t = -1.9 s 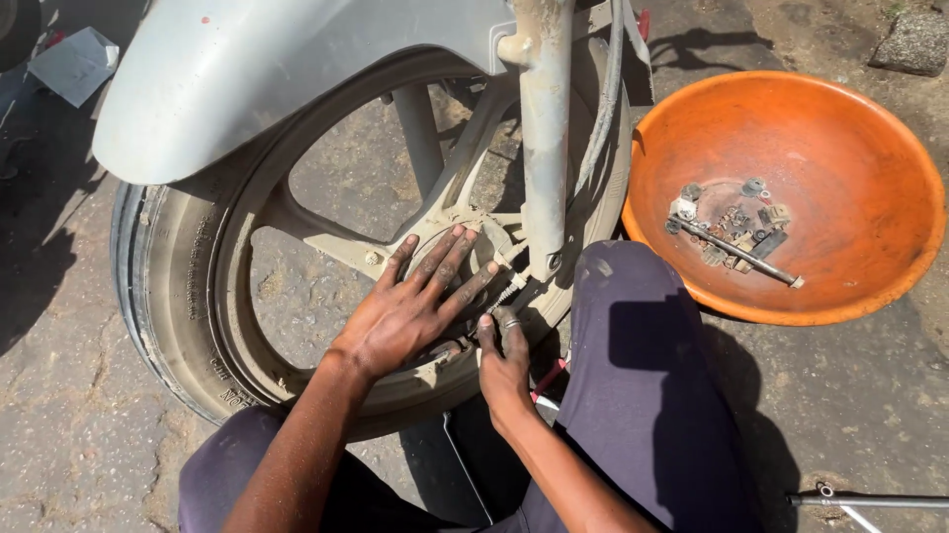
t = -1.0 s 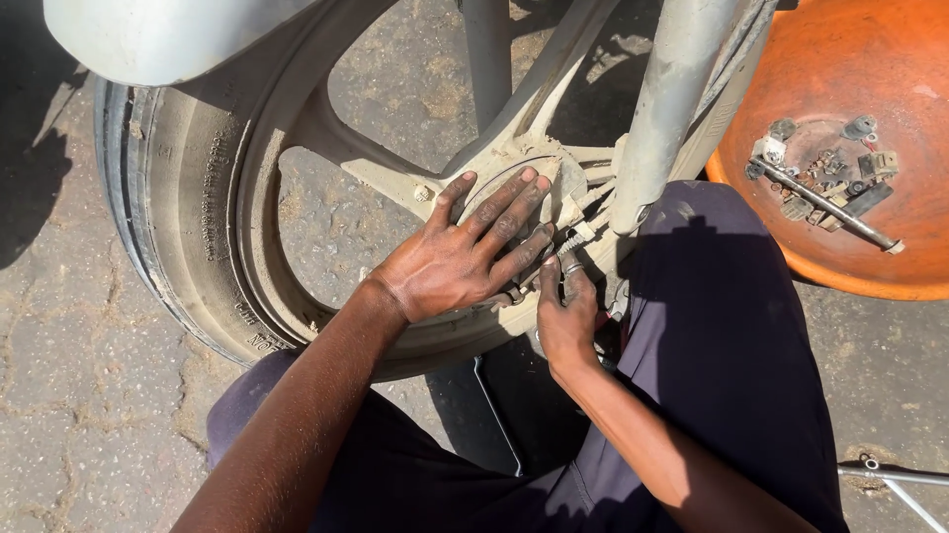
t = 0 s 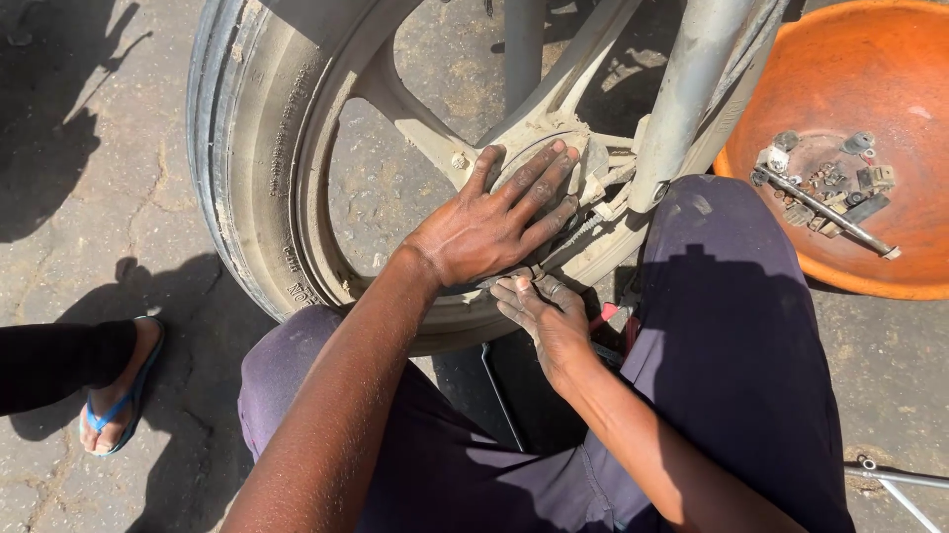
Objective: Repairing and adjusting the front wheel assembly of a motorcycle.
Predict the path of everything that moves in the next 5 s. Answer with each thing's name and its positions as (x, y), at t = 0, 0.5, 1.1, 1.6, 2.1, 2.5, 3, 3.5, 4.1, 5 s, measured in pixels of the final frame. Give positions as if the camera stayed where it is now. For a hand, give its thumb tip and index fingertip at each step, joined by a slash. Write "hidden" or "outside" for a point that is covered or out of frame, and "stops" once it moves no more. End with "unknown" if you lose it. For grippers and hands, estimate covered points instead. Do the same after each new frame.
left hand: (532, 243)/(574, 201) (534, 256)/(575, 198) (535, 250)/(573, 198) (529, 234)/(574, 198) (528, 237)/(574, 198) (528, 236)/(572, 198) (529, 232)/(573, 195) (531, 236)/(573, 193) (529, 227)/(570, 191) (570, 293)/(560, 244)
right hand: (522, 278)/(511, 275) (515, 279)/(522, 280) (512, 279)/(516, 276) (511, 280)/(513, 275) (518, 285)/(516, 278) (513, 281)/(515, 274) (520, 285)/(525, 281) (516, 283)/(515, 275) (518, 279)/(508, 277) (560, 305)/(569, 290)

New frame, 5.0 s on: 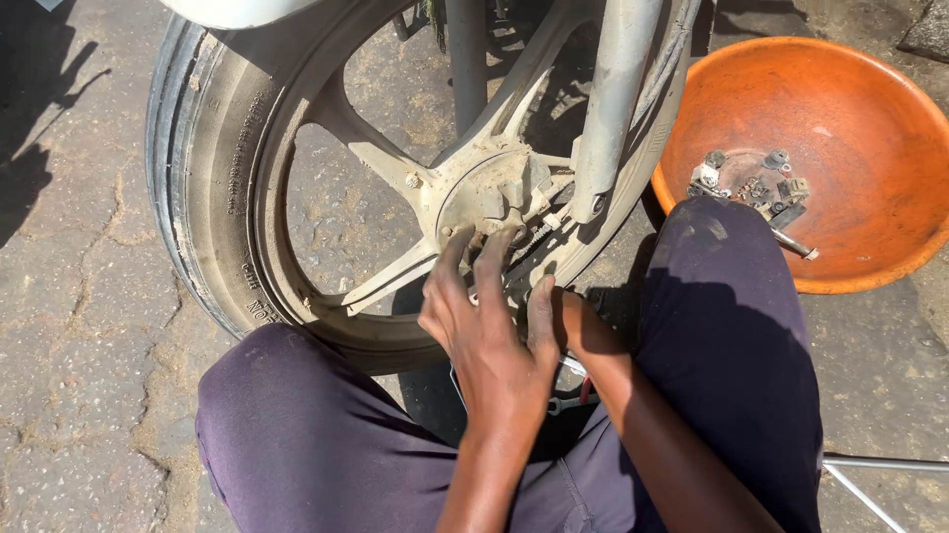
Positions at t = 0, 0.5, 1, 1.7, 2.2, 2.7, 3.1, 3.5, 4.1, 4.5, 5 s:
red-handled pliers: (587, 385) (580, 342) (585, 345) (635, 187) (581, 218) (544, 290) (507, 315) (483, 373) (458, 406) (473, 387) (477, 389)
silver open-ended spanner: hidden hidden (592, 402) hidden hidden hidden (566, 376) (525, 370) (485, 323) (480, 326) (476, 321)
small brake adjuster nut: (478, 289) (477, 292) (477, 292) (477, 292) (477, 292) (477, 292) (477, 292) (477, 292) (473, 297) (470, 304) (466, 306)
left hand: (527, 290)/(514, 244) (585, 337)/(528, 341) (562, 389)/(541, 389) (603, 386)/(602, 380) unknown
right hand: (526, 313)/(534, 298) (567, 324)/(569, 331) (558, 332)/(578, 332) (582, 280)/(578, 278) (562, 298)/(572, 279) (566, 329)/(582, 309) (551, 320)/(558, 303) (537, 323)/(556, 316) (527, 327)/(546, 318) (533, 322)/(548, 313) (535, 325)/(554, 315)

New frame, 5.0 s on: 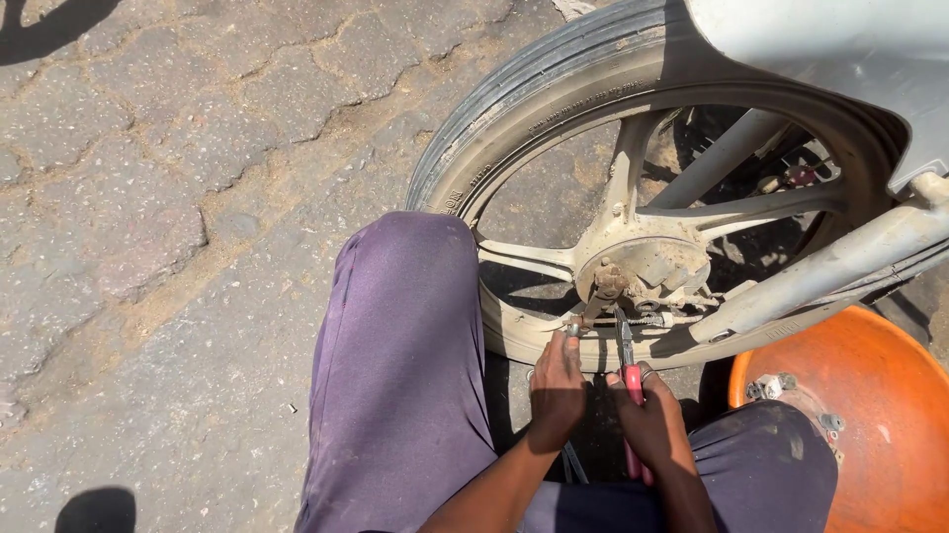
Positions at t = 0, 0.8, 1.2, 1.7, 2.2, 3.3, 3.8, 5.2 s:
silver open-ended spanner: (572, 339) (546, 347) (572, 342) (571, 340) (574, 338) (585, 339) (564, 321) (583, 347)
left hand: (572, 338)/(577, 339) (567, 345)/(547, 333) (553, 332)/(567, 346) (553, 324)/(560, 333) (560, 319)/(576, 334) (593, 317)/(601, 307) (574, 305)/(581, 296) (593, 339)/(590, 343)
right hand: (612, 379)/(622, 384) (617, 374)/(622, 377) (620, 372)/(625, 384) (614, 378)/(628, 398) (616, 381)/(626, 385) (625, 378)/(634, 385) stops

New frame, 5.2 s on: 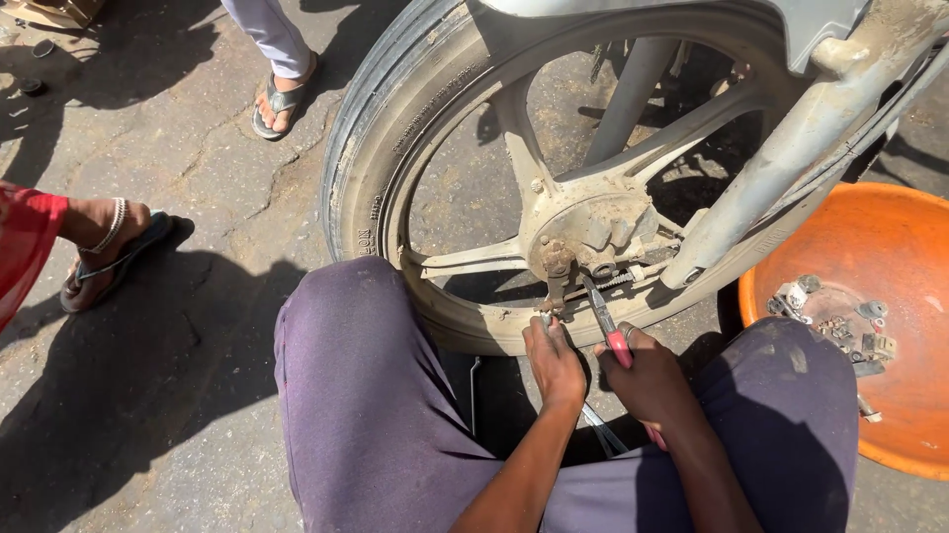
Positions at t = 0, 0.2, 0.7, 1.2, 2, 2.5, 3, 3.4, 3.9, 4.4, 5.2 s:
silver open-ended spanner: (550, 332) (548, 323) (551, 350) (494, 312) (557, 331) (549, 320) (529, 312) (489, 315) (551, 331) (544, 320) (540, 328)
left hand: (557, 322)/(558, 325) (556, 318)/(556, 319) (546, 337)/(558, 339) (521, 311)/(521, 299) (562, 327)/(553, 323) (556, 323)/(545, 312) (534, 299)/(539, 295) (509, 310)/(508, 302) (566, 359)/(538, 323) (560, 343)/(530, 307) (559, 356)/(526, 312)

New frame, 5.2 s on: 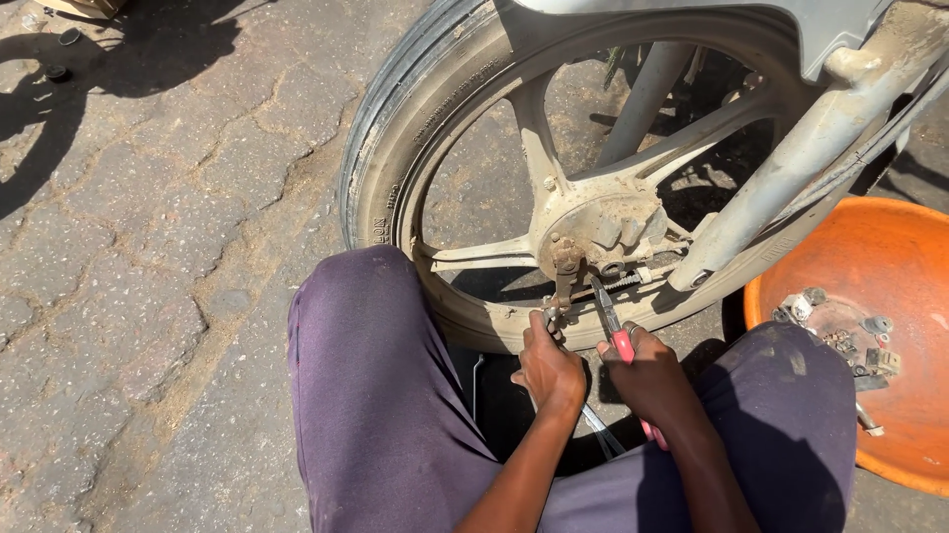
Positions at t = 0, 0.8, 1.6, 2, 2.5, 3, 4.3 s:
silver open-ended spanner: (550, 324) (538, 312) (564, 336) (570, 336) (560, 326) (558, 317) (541, 340)
left hand: (568, 351)/(536, 308) (545, 295)/(544, 293) (589, 352)/(560, 342) (582, 357)/(576, 364) (579, 356)/(560, 338) (561, 349)/(547, 307) (571, 339)/(533, 327)

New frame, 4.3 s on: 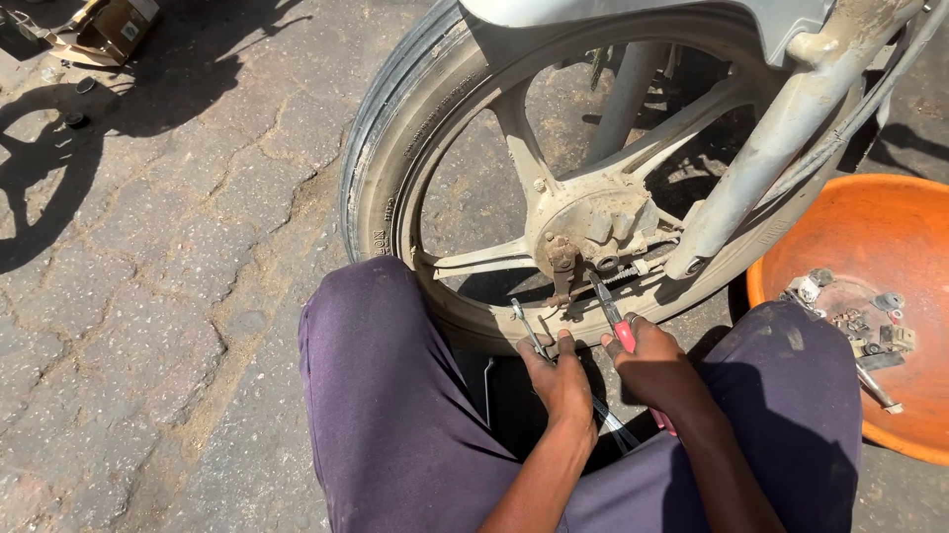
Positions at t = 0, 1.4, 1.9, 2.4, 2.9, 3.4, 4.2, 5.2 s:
silver open-ended spanner: (537, 342) (563, 336) (557, 328) (556, 330) (546, 323) (540, 321) (542, 340) (558, 327)
left hand: (565, 339)/(529, 330) (569, 338)/(572, 346) (562, 332)/(567, 341) (565, 332)/(567, 339) (557, 326)/(552, 318) (539, 298)/(549, 290) (553, 337)/(544, 342) (562, 323)/(564, 329)

